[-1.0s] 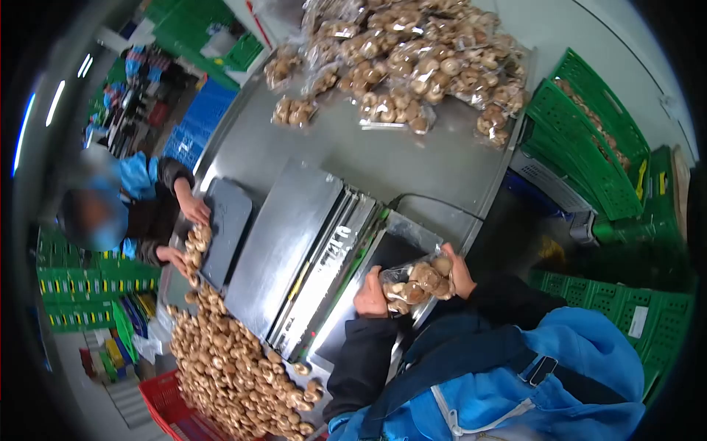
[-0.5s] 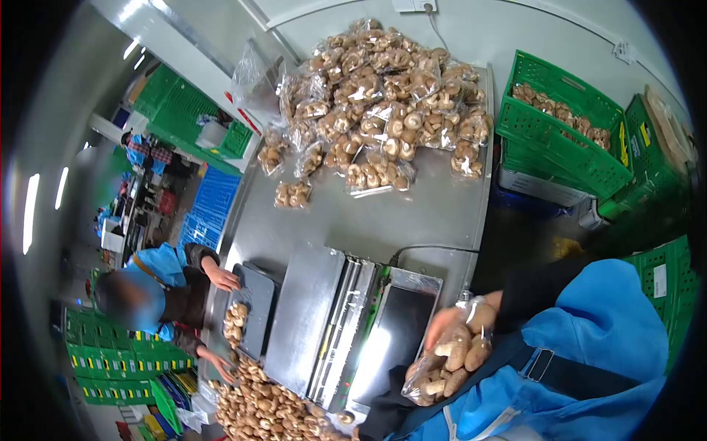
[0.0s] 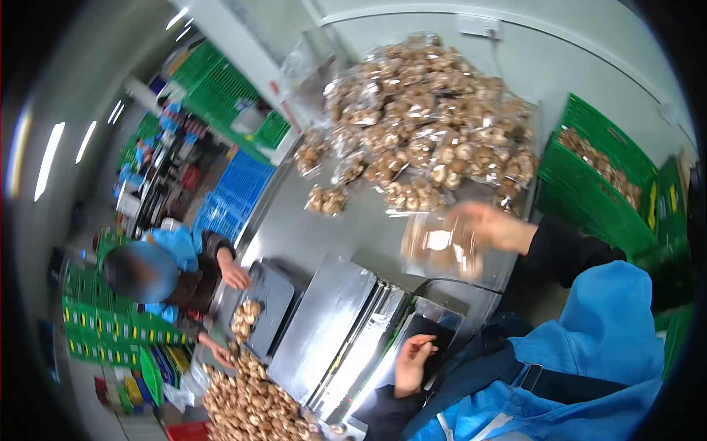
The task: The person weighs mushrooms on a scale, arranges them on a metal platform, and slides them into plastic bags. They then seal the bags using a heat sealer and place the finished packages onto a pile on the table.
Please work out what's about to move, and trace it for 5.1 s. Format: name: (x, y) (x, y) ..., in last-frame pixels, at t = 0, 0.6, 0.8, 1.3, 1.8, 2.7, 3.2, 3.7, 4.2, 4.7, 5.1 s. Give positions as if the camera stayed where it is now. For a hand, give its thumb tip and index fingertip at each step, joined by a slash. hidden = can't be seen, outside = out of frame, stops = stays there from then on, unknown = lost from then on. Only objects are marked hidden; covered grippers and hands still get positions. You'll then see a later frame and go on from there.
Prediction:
clear tray of mushrooms: (244, 320) (244, 320) (244, 320) (242, 319) (243, 318) (264, 319) (314, 341) (316, 334) (316, 340) (316, 340) (328, 351)
clear plastic wrapping film: (363, 347) (363, 347) (363, 347) (363, 347) (363, 347) (363, 347) (363, 347) (363, 347) (361, 355) (297, 341) (338, 343)
left hand: (429, 345)/(430, 339) (272, 383)/(273, 381) (255, 372)/(256, 369) (241, 338)/(238, 338) (240, 339)/(237, 334) (257, 338)/(247, 328) (305, 362)/(287, 353) (311, 343)/(296, 333) (332, 395)/(329, 401) (251, 372)/(256, 370) (306, 350)/(308, 348)
right hand: (468, 230)/(454, 212) (423, 142)/(416, 129) (351, 228)/(338, 221) (254, 306)/(252, 290) (253, 302)/(251, 287) (273, 305)/(266, 293) (343, 330)/(323, 312) (340, 334)/(313, 314) (380, 322)/(385, 313) (304, 284)/(306, 289) (324, 317)/(326, 312)

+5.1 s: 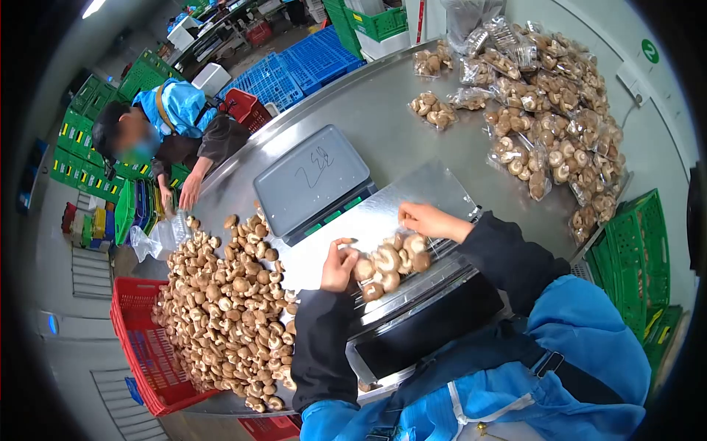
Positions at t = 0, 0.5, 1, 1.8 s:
clear tray of mushrooms: (391, 265) (414, 308) (439, 332) (478, 326)
clear plastic wrapping film: (389, 259) (410, 298) (434, 325) (471, 317)
left hand: (352, 251)/(354, 250) (359, 302)/(368, 311) (396, 330)/(391, 332) (442, 313)/(446, 301)
right hand: (402, 224)/(403, 219) (431, 259)/(437, 262) (461, 296)/(468, 296) (505, 307)/(508, 303)

